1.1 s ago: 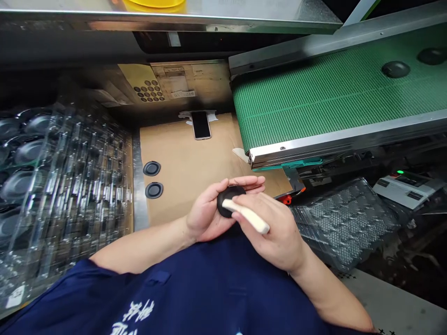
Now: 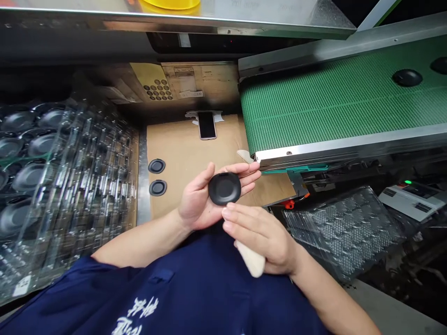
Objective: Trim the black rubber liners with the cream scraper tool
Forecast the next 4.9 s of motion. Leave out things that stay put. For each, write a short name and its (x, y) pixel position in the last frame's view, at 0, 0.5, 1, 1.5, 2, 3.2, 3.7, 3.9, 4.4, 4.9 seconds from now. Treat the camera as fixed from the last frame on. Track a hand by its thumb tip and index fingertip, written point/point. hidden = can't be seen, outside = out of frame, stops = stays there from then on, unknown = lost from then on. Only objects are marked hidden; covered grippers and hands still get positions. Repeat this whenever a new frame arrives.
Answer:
cream scraper tool: (251, 257) (251, 237) (263, 233) (245, 237) (246, 240) (253, 229) (242, 226) (243, 226) (242, 223) (241, 221)
black rubber liner: (224, 188) (229, 198) (229, 203) (233, 208) (230, 204) (227, 197) (213, 177) (200, 176) (188, 172) (160, 188)
left hand: (215, 161)/(249, 167) (213, 165)/(258, 176) (215, 167)/(253, 186) (217, 173)/(255, 200) (225, 179)/(248, 188) (243, 212)/(219, 156) (218, 174)/(220, 176) (207, 174)/(204, 168) (196, 174)/(190, 164) (167, 191)/(154, 180)
right hand: (241, 247)/(225, 230) (243, 233)/(234, 214) (251, 229)/(248, 211) (240, 235)/(229, 218) (242, 235)/(233, 216) (246, 230)/(238, 220) (238, 228)/(230, 220) (238, 226)/(231, 219) stops

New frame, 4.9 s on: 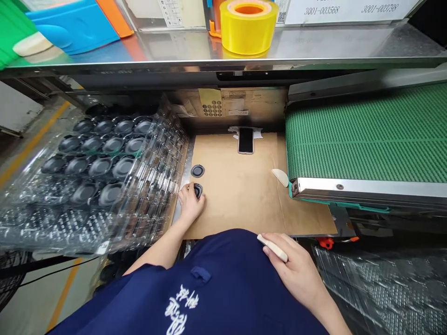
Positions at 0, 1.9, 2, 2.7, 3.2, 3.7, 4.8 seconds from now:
cream scraper tool: (273, 248) (417, 280) outside (335, 268) (267, 263) (260, 237) (280, 260)
black rubber liner: hidden outside outside (338, 228) (266, 211) hidden (270, 220)
left hand: (201, 194)/(193, 183) outside outside (327, 200)/(364, 206) (262, 191)/(291, 194) (244, 177)/(286, 202) (255, 188)/(284, 212)
right hand: (268, 249)/(261, 239) (407, 277)/(413, 269) (442, 286)/outside (324, 263)/(321, 241) (265, 253)/(255, 231) (255, 250)/(244, 227) (273, 251)/(266, 230)

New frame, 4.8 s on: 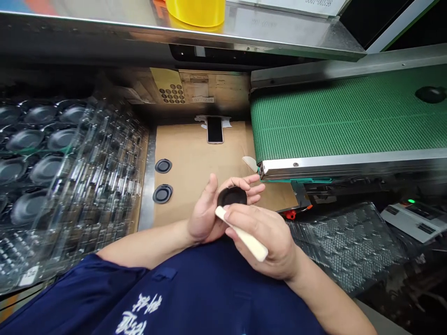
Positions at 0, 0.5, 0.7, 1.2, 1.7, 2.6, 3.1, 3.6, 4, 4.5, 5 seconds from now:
cream scraper tool: (243, 234) (261, 217) (247, 239) (257, 228) (257, 217) (262, 231) (301, 226) (224, 246) (239, 253) (283, 233) (260, 225)
black rubber liner: (232, 200) (227, 197) (230, 197) (233, 203) (238, 205) (240, 210) (241, 208) (238, 201) (235, 196) (235, 202) (239, 206)
left hand: (218, 172)/(246, 191) (221, 172)/(240, 182) (220, 170)/(247, 183) (234, 183)/(260, 178) (238, 181)/(263, 182) (242, 188)/(272, 187) (233, 174)/(271, 182) unknown
right hand: (239, 228)/(228, 210) (247, 220)/(243, 205) (241, 234)/(234, 219) (253, 224)/(241, 207) (255, 220)/(243, 205) (258, 230)/(248, 209) (280, 232)/(281, 205) (222, 244)/(212, 219) (240, 237)/(221, 222) (260, 235)/(264, 209) (256, 222)/(250, 199)

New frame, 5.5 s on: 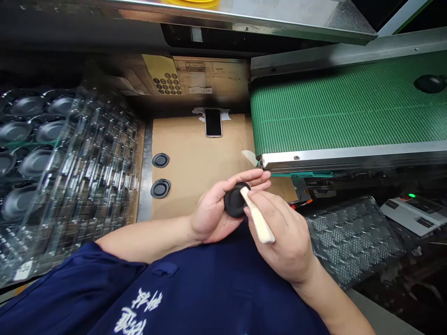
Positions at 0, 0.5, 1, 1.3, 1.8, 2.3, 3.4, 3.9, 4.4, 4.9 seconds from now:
cream scraper tool: (258, 217) (296, 223) (266, 226) (288, 221) (269, 218) (252, 239) (255, 216) (246, 222) stops
black rubber liner: (236, 199) (237, 200) (235, 199) (235, 201) (238, 204) (235, 196) (237, 198) (221, 185) (205, 179) (195, 175)
left hand: (235, 175)/(262, 171) (225, 163)/(269, 169) (235, 176)/(264, 171) (232, 172)/(267, 171) (237, 182)/(267, 178) (234, 176)/(263, 174) (235, 177)/(264, 181) (237, 203)/(211, 157) (209, 170)/(209, 170) (200, 176)/(195, 165)
right hand: (254, 215)/(249, 193) (275, 217)/(281, 198) (259, 224)/(252, 206) (271, 217)/(272, 198) (266, 219)/(256, 201) (250, 232)/(246, 214) (252, 217)/(243, 200) (240, 220)/(233, 212) (237, 220)/(231, 215) (236, 220)/(231, 214)

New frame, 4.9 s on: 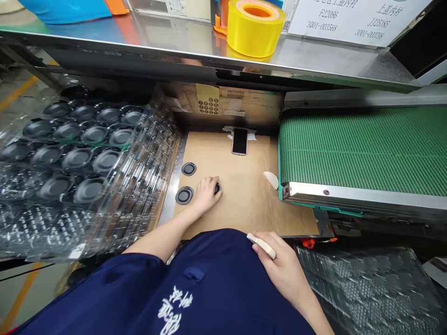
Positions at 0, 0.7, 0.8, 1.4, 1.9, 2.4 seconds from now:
cream scraper tool: (262, 245) (266, 244) (266, 244) (264, 204) stops
black rubber liner: (217, 188) (192, 168) (192, 167) (203, 170) (215, 203) (232, 251)
black rubber liner: (189, 168) (192, 169) (192, 168) (203, 171) (216, 204) (235, 256)
orange air blow gun: (310, 242) (310, 242) (310, 242) (310, 242) (310, 242) (346, 270)
left hand: (221, 189)/(218, 178) (196, 169)/(191, 162) (196, 169)/(191, 163) (208, 172)/(205, 168) (220, 208)/(217, 201) (237, 252)/(235, 245)
right hand: (257, 245)/(251, 237) (263, 247)/(258, 239) (264, 247)/(258, 239) (263, 224)/(266, 209) (292, 239)/(290, 239) (322, 246)/(316, 240)

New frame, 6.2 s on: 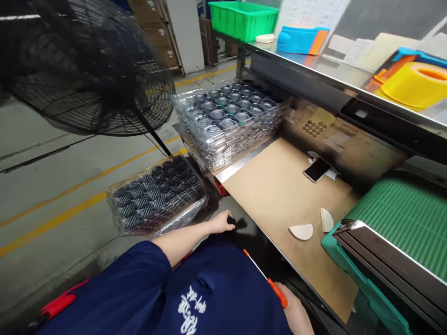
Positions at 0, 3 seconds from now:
orange air blow gun: (277, 292) (318, 312)
left hand: (236, 225)/(234, 219) (195, 227)/(192, 222)
right hand: (271, 295)/(270, 291) (296, 283)/(293, 282)

